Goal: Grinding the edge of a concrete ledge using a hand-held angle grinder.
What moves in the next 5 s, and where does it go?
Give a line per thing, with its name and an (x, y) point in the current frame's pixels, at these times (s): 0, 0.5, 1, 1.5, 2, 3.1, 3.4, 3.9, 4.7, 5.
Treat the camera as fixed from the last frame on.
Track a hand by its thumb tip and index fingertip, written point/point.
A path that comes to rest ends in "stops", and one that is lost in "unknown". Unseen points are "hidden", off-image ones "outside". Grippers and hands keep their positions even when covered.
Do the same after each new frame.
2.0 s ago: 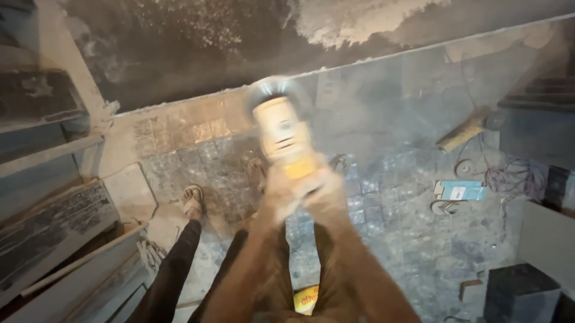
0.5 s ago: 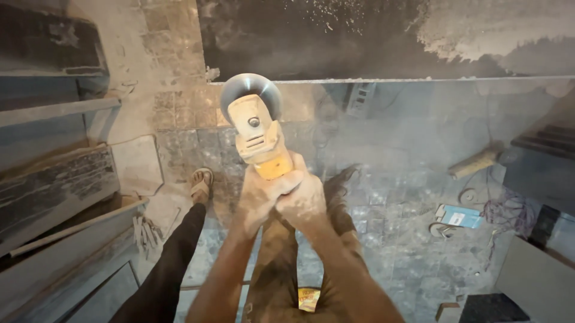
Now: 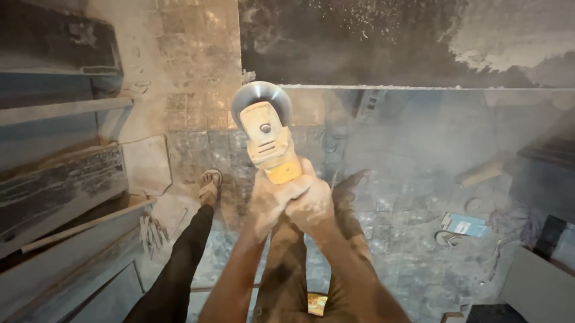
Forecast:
yellow angle grinder: (269, 141) (294, 142) (358, 138) (351, 134) (336, 133) (352, 137) (400, 143) (430, 143) (365, 136) (405, 141)
left hand: (312, 179)/(308, 167) (323, 185)/(317, 176) (384, 183)/(380, 167) (386, 181)/(380, 171) (381, 177)/(378, 166) (392, 182)/(389, 171) (429, 190)/(425, 176) (452, 187)/(442, 167) (411, 181)/(406, 168) (443, 186)/(438, 175)
right hand: (295, 184)/(299, 169) (297, 184)/(300, 167) (347, 180)/(355, 167) (348, 181)/(354, 168) (349, 180)/(356, 161) (382, 177)/(377, 187) (391, 182)/(399, 175) (404, 181)/(404, 171) (375, 177)/(380, 168) (391, 179)/(392, 174)

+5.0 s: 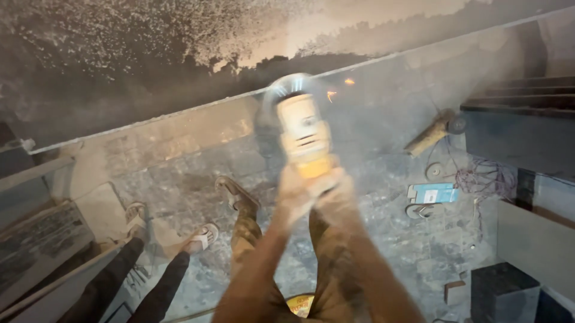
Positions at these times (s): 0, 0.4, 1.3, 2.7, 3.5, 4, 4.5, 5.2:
yellow angle grinder: (305, 136) (325, 130) (311, 131) (254, 152) (193, 162) (181, 166) (152, 173) (147, 173)
left hand: (338, 173)/(334, 163) (353, 167)/(340, 149) (345, 169)/(340, 162) (265, 187)/(266, 177) (221, 188)/(221, 176) (207, 194)/(206, 179) (179, 197)/(182, 188) (169, 199)/(172, 186)
right hand: (310, 174)/(312, 168) (327, 170)/(334, 160) (317, 174)/(321, 159) (277, 194)/(276, 179) (236, 203)/(238, 184) (228, 211)/(227, 195) (205, 206)/(206, 181) (181, 211)/(184, 178)

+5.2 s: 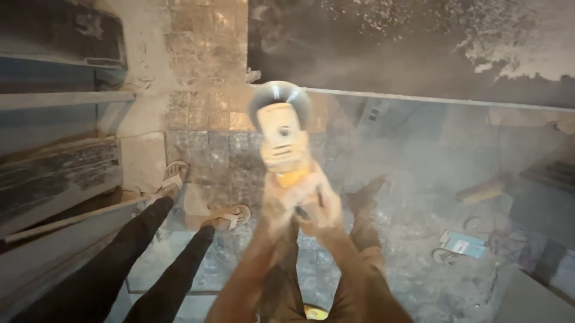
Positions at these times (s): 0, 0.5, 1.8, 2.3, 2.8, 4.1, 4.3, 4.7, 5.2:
yellow angle grinder: (284, 145) (284, 146) (450, 148) (430, 150) (452, 152) (537, 162) (470, 156) (543, 164) (521, 158)
left hand: (306, 179)/(307, 166) (303, 180)/(301, 163) (481, 189)/(475, 183) (476, 192)/(469, 175) (488, 197)/(480, 183) (567, 203)/(556, 184) (498, 194)/(488, 181) (571, 206)/(559, 190) (568, 202)/(556, 190)
right hand: (303, 193)/(308, 161) (297, 192)/(302, 159) (450, 203)/(450, 180) (439, 202)/(433, 175) (450, 204)/(444, 188) (515, 210)/(508, 191) (486, 206)/(489, 188) (524, 212)/(512, 199) (502, 212)/(495, 196)

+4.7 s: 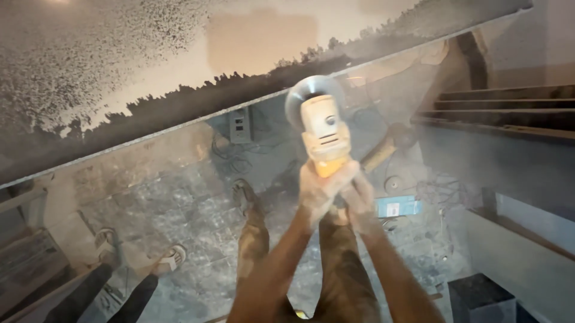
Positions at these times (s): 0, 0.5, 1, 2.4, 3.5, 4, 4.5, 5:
yellow angle grinder: (325, 135) (310, 136) (302, 141) (407, 120) (406, 122) (298, 158) (281, 166) (377, 138)
left hand: (345, 168)/(341, 154) (337, 167)/(334, 157) (338, 167)/(337, 160) (431, 155)/(415, 133) (433, 159)/(419, 136) (343, 186)/(327, 164) (326, 190)/(315, 168) (398, 173)/(386, 149)
right hand: (336, 182)/(329, 172) (330, 186)/(328, 172) (329, 185)/(324, 171) (402, 177)/(395, 163) (402, 181)/(396, 166) (330, 198)/(329, 170) (327, 200)/(320, 179) (387, 189)/(378, 175)

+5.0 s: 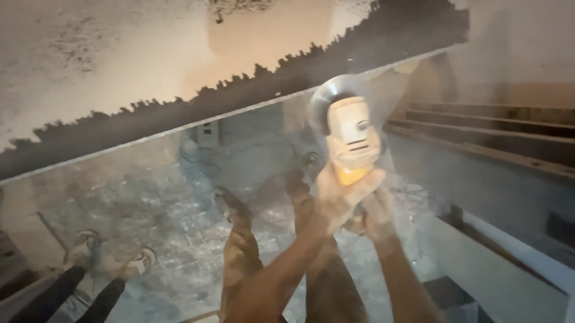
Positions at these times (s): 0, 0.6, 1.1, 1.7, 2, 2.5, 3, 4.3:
yellow angle grinder: (352, 142) (302, 150) (184, 178) (133, 186) (192, 167) (278, 145) (401, 123) (142, 178)
left hand: (369, 177)/(359, 153) (318, 184)/(312, 165) (215, 202)/(215, 185) (164, 208)/(164, 188) (214, 195)/(214, 183) (300, 179)/(298, 166) (424, 163)/(404, 136) (151, 213)/(158, 202)
right hand: (361, 193)/(353, 178) (318, 197)/(312, 185) (229, 215)/(231, 192) (177, 220)/(179, 186) (217, 211)/(219, 183) (294, 191)/(291, 169) (396, 177)/(391, 160) (175, 220)/(173, 199)

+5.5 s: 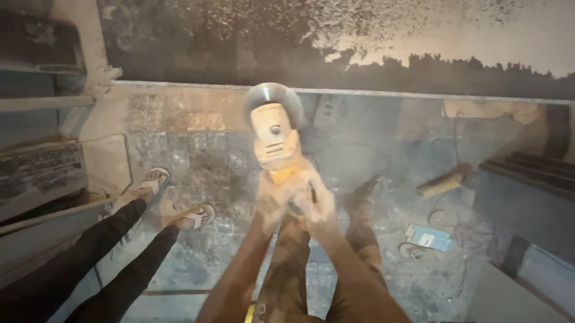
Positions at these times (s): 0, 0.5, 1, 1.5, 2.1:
yellow angle grinder: (276, 145) (404, 152) outside outside (549, 202)
left hand: (302, 175)/(304, 165) (433, 190)/(428, 178) outside outside (472, 242)/(468, 230)
right hand: (301, 191)/(301, 170) (410, 203)/(405, 181) (565, 224)/(553, 202) outside (538, 230)/(529, 192)

